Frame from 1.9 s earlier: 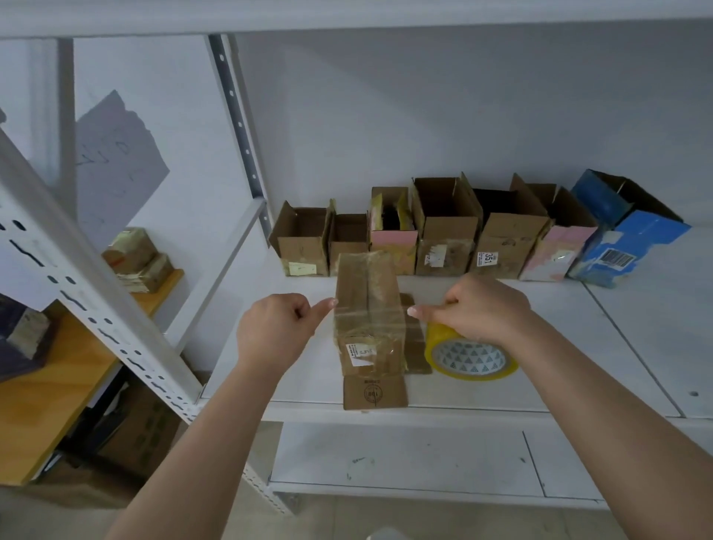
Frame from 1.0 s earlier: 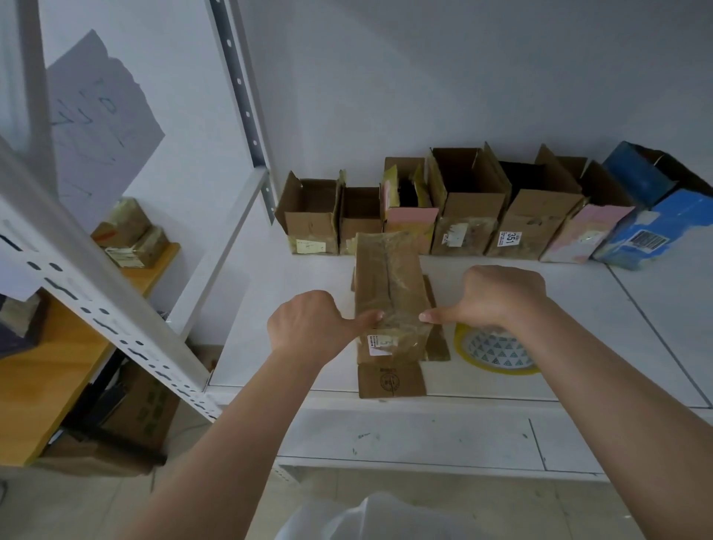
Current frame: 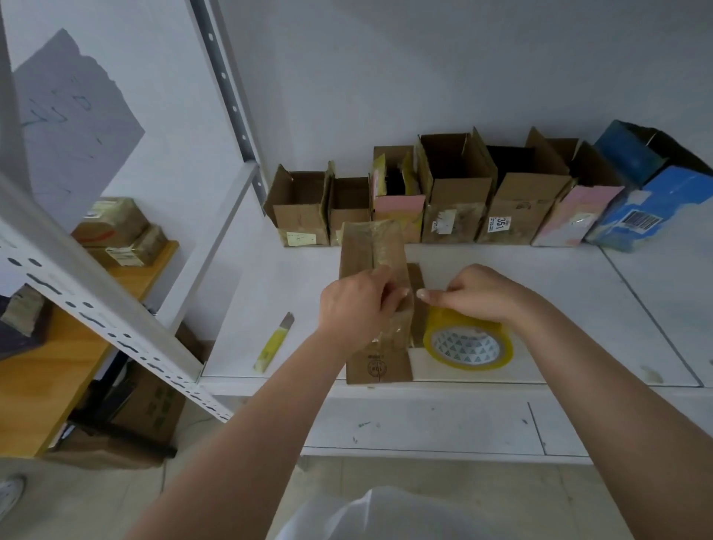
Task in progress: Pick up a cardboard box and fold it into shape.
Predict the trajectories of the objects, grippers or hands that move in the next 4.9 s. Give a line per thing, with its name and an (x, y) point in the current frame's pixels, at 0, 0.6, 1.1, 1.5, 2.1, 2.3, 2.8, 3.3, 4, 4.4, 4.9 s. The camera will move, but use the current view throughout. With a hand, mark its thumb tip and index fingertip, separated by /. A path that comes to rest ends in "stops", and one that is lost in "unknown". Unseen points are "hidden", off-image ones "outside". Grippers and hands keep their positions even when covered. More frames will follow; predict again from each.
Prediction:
yellow roll of packing tape: (468, 340) (465, 339) (452, 341) (454, 342) (484, 342) (490, 340) (506, 348) (510, 307) (491, 309) (504, 319) (504, 319)
yellow utility knife: (274, 342) (274, 342) (274, 320) (395, 279) (413, 299) (422, 301) (413, 289) (470, 286) (293, 339) hidden hidden
left hand: (401, 282)/(385, 290) (360, 262)/(361, 267) (273, 319)/(275, 324) (405, 264)/(404, 293) (422, 289)/(406, 315) (426, 288)/(410, 308) (417, 297)/(399, 287) (500, 294)/(490, 311) (306, 332)/(287, 326) (376, 315)/(375, 301) (359, 319)/(330, 279)
right hand: (412, 292)/(450, 316) (421, 300)/(422, 303) (417, 301)/(414, 306) (433, 307)/(418, 301) (448, 300)/(442, 303) (449, 293)/(445, 300) (486, 291)/(479, 296) (499, 267)/(491, 278) (462, 301)/(476, 278) (387, 314)/(384, 289) (392, 320)/(389, 290)

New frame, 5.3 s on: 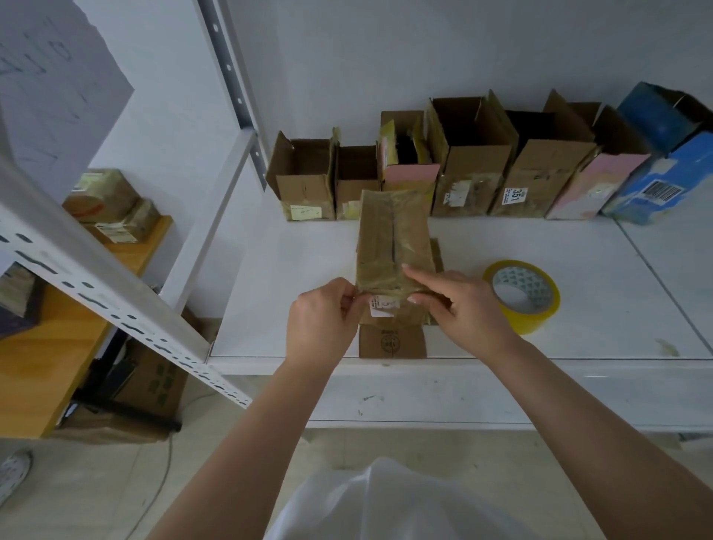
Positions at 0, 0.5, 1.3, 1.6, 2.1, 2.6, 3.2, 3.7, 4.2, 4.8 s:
narrow brown cardboard box with small white label: (394, 267) (407, 276) (409, 273) (412, 275) (412, 276) (417, 280) (417, 279) (442, 275) (434, 279) (416, 262)
left hand: (368, 293)/(354, 301) (359, 298)/(383, 270) (389, 292)/(384, 276) (404, 299)/(412, 276) (403, 294)/(407, 279) (419, 271)/(415, 269) (456, 290)/(419, 238) (444, 349)/(451, 283) (422, 350)/(437, 288) (389, 347)/(406, 266)
right hand: (410, 293)/(406, 262) (436, 312)/(417, 269) (417, 296)/(415, 267) (419, 298)/(416, 269) (419, 293)/(415, 268) (480, 257)/(473, 230) (495, 282)/(489, 260) (477, 197)/(460, 180) (455, 206)/(456, 176) (472, 207)/(480, 202)

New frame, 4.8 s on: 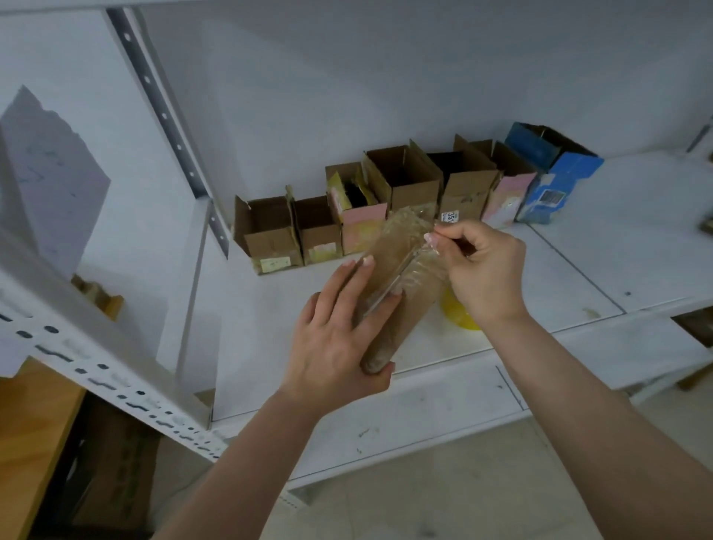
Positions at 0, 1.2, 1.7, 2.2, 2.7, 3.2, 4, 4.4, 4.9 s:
narrow brown cardboard box with small white label: (396, 284) (443, 244) (576, 211) outside (692, 210) (609, 177) (582, 167) stops
brown cardboard box with scribbled shipping label: (706, 224) (706, 224) (706, 224) (706, 224) (706, 224) (706, 224) (706, 224) (706, 224) outside
left hand: (390, 360)/(390, 288) (426, 257)/(390, 227) (533, 228)/(523, 257) (666, 220)/(659, 245) (697, 209)/(651, 224) (569, 165)/(567, 142) (572, 162)/(569, 143) (646, 203)/(641, 189) outside
right hand: (430, 232)/(434, 227) (478, 272)/(469, 260) (619, 220)/(626, 229) outside outside (637, 181)/(643, 184) (631, 161)/(625, 167) (686, 218)/(689, 215) outside

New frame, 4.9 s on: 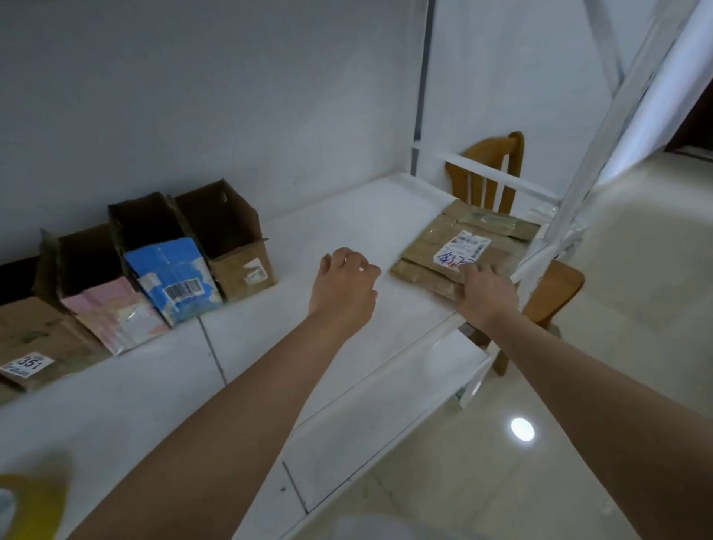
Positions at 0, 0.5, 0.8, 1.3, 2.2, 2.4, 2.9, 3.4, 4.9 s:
brown cardboard box with scribbled shipping label: (468, 251) (467, 252) (476, 225) (453, 181) (59, 418) outside outside outside outside
left hand: (375, 284)/(376, 264) (419, 283)/(418, 265) (424, 270)/(421, 257) (450, 272)/(426, 263) outside outside outside outside outside
right hand: (454, 281)/(465, 272) (469, 290)/(477, 268) (508, 247)/(500, 248) (517, 198)/(509, 202) (141, 339)/(177, 314) (35, 397)/(61, 424) outside outside outside

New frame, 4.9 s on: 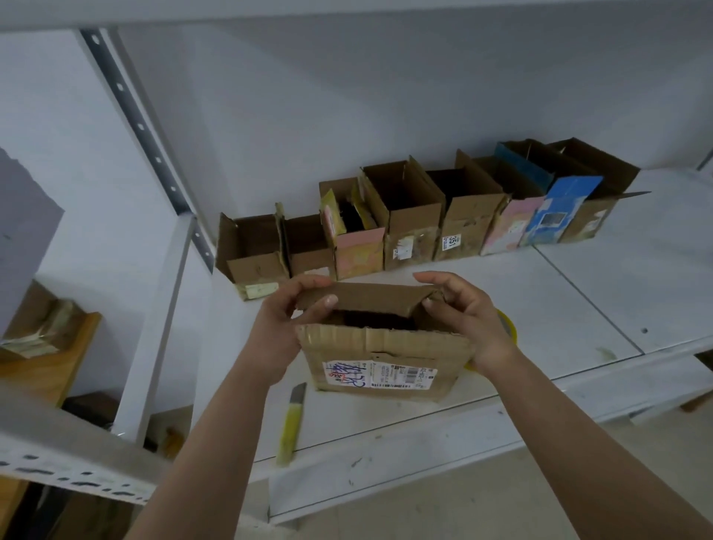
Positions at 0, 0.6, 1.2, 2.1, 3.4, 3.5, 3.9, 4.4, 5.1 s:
yellow roll of packing tape: (490, 340) (490, 340) (490, 340) (518, 289) (407, 275) (406, 275) (438, 284) (433, 290) (431, 289)
brown cardboard box with scribbled shipping label: (382, 345) (383, 343) (380, 332) (386, 329) (387, 343) stops
left hand: (333, 301)/(332, 285) (347, 318)/(339, 278) (279, 282)/(330, 287) (323, 289)/(338, 283) (342, 246)/(342, 275) (339, 245)/(338, 274) (277, 271)/(278, 288) (312, 303)/(314, 342) (403, 355)/(382, 254)
right hand: (419, 299)/(413, 276) (412, 286)/(418, 278) (455, 249)/(415, 278) (502, 301)/(512, 300) (398, 236)/(387, 247) (391, 236)/(385, 249) (399, 236)/(404, 260) (394, 249)/(393, 257) (418, 239)/(407, 254)

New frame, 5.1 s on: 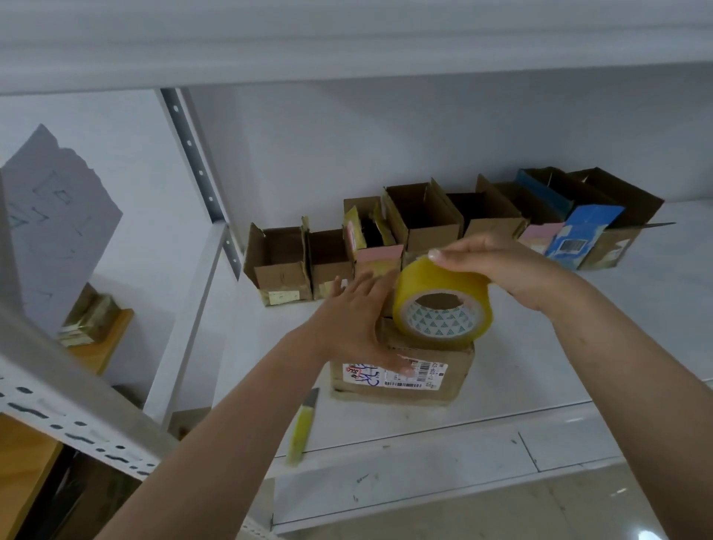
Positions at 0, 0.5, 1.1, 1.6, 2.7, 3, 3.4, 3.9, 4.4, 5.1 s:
yellow roll of packing tape: (442, 302) (556, 329) (518, 368) (510, 370) (510, 375) (528, 380) (543, 390) (563, 399) (553, 408) (524, 364)
yellow utility knife: (302, 428) (302, 428) (302, 428) hidden (476, 310) (474, 305) (495, 317) (504, 326) (475, 309) (431, 278)
left hand: (413, 365)/(399, 268) (403, 362)/(394, 284) (440, 357)/(423, 270) (436, 337)/(439, 294) (475, 297)/(483, 324) (467, 294)/(474, 325) (487, 311)/(478, 340) (495, 316)/(476, 334) (467, 327)/(448, 284) (464, 267)/(440, 270)
right hand: (432, 255)/(421, 269) (469, 286)/(514, 305) (465, 314)/(487, 339) (469, 322)/(474, 338) (488, 333)/(480, 335) (489, 342)/(486, 336) (509, 344)/(499, 349) (525, 337)/(515, 346) (524, 352)/(518, 359) (482, 297)/(470, 306)

